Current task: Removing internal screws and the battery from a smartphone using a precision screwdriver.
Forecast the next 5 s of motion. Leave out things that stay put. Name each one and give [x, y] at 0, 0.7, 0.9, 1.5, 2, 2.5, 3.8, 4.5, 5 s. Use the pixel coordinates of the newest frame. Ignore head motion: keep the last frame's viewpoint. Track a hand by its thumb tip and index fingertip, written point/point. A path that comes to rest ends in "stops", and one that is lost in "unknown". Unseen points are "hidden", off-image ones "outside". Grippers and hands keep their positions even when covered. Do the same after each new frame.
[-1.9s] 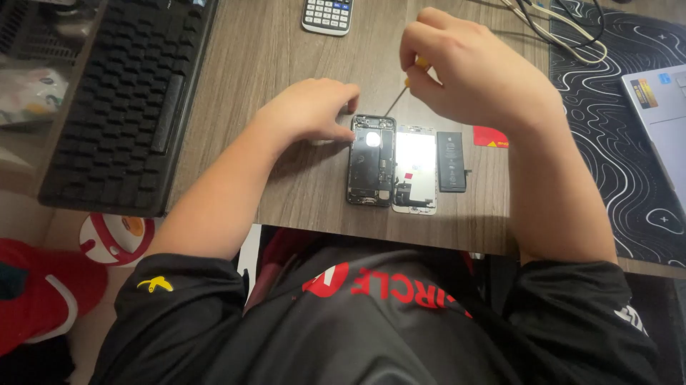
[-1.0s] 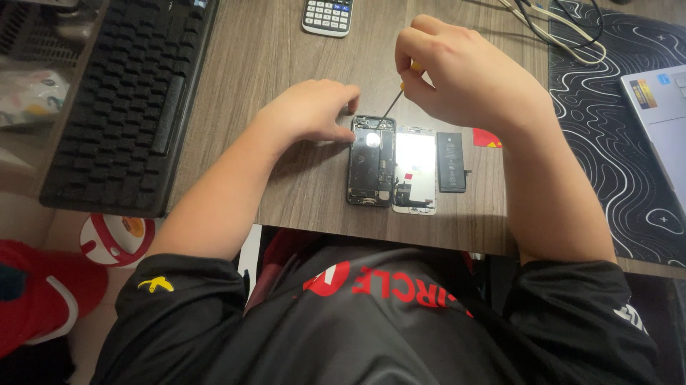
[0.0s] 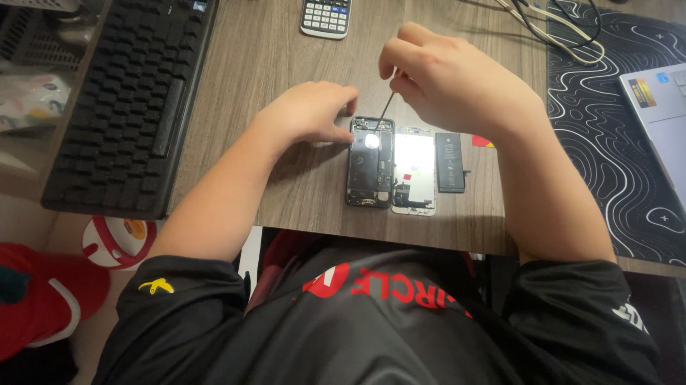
right hand: [403, 80]/[394, 75] [393, 66]/[423, 82] [409, 70]/[399, 71] [404, 82]/[392, 74] [411, 73]/[397, 74] [405, 70]/[397, 70] [407, 65]/[421, 79] [394, 68]/[425, 79] [399, 78]/[382, 68]

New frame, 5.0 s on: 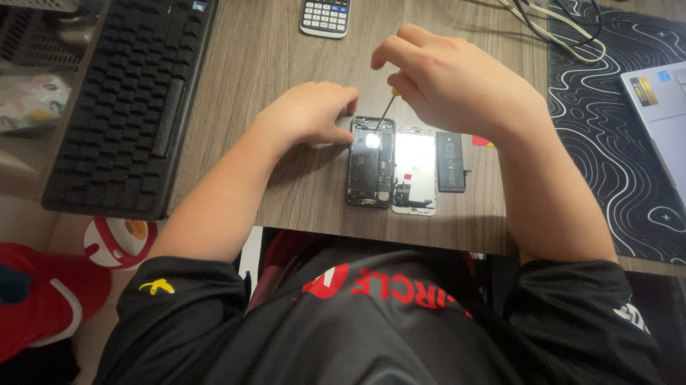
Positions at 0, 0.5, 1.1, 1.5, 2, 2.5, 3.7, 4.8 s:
yellow-handled precision screwdriver: [394, 94] [397, 93] [391, 103] [388, 105] [384, 109] [393, 96] [402, 137] [394, 134]
right hand: [400, 77]/[383, 67] [407, 67]/[393, 68] [384, 82]/[395, 73] [386, 82]/[389, 71] [382, 84]/[393, 77] [405, 93]/[389, 82] [411, 112]/[394, 105] [405, 112]/[386, 104]

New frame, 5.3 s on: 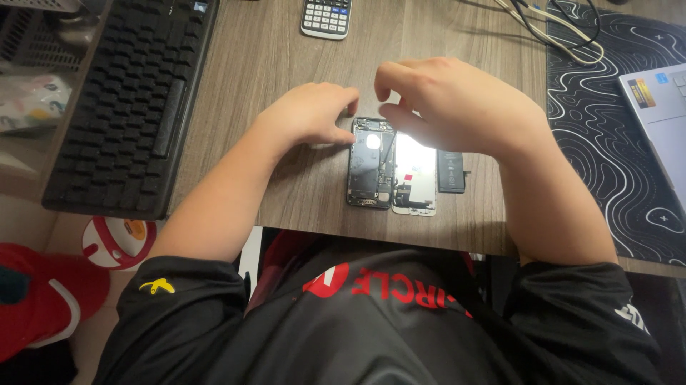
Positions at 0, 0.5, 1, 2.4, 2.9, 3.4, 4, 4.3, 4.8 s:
right hand: [390, 110]/[390, 102] [390, 114]/[398, 113] [393, 107]/[422, 117] [394, 103]/[431, 116] [405, 100]/[436, 115] [410, 102]/[430, 116] [408, 106]/[395, 109] [399, 103]/[414, 110] [400, 103]/[421, 115]

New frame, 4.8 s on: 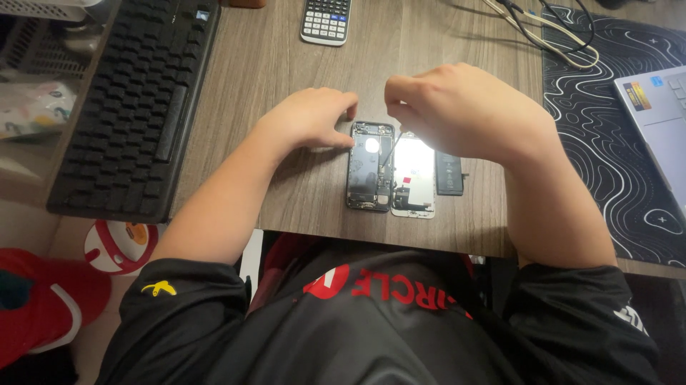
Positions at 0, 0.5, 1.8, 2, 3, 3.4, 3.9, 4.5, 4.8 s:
yellow-handled precision screwdriver: [401, 132] [400, 129] [395, 136] [399, 131] [398, 133] [393, 143] [394, 139] stops
right hand: [398, 107]/[418, 118] [397, 106]/[424, 118] [403, 122]/[380, 115] [394, 107]/[413, 117] [388, 110]/[394, 106] [390, 123]/[382, 109] [406, 124]/[382, 122] [397, 114]/[387, 113] [396, 117]/[385, 109]

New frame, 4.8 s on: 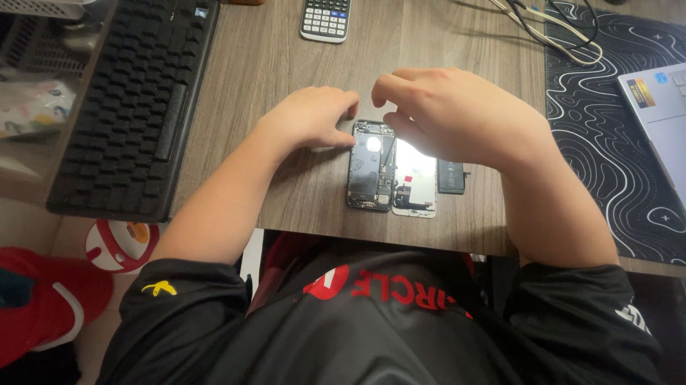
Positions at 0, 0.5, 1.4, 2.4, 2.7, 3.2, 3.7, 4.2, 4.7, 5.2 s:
yellow-handled precision screwdriver: [396, 136] [395, 138] [395, 135] [399, 134] [400, 136] [386, 158] [383, 168] [365, 166] stops
right hand: [396, 115]/[385, 108] [404, 120]/[382, 114] [399, 115]/[385, 107] [396, 116]/[391, 102] [398, 118]/[398, 100] [397, 141]/[387, 138] [387, 149]/[392, 148] [371, 152]/[362, 144] [368, 150]/[367, 147] [371, 152]/[368, 150]

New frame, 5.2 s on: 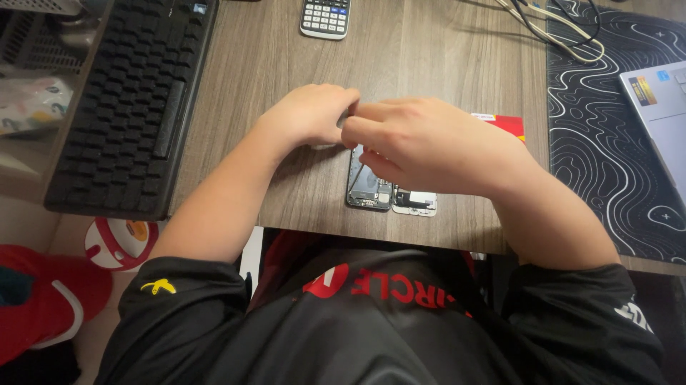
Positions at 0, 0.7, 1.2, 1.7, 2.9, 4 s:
right hand: [371, 150]/[368, 148] [354, 149]/[379, 150] [358, 155]/[373, 151] [364, 163]/[361, 156] stops

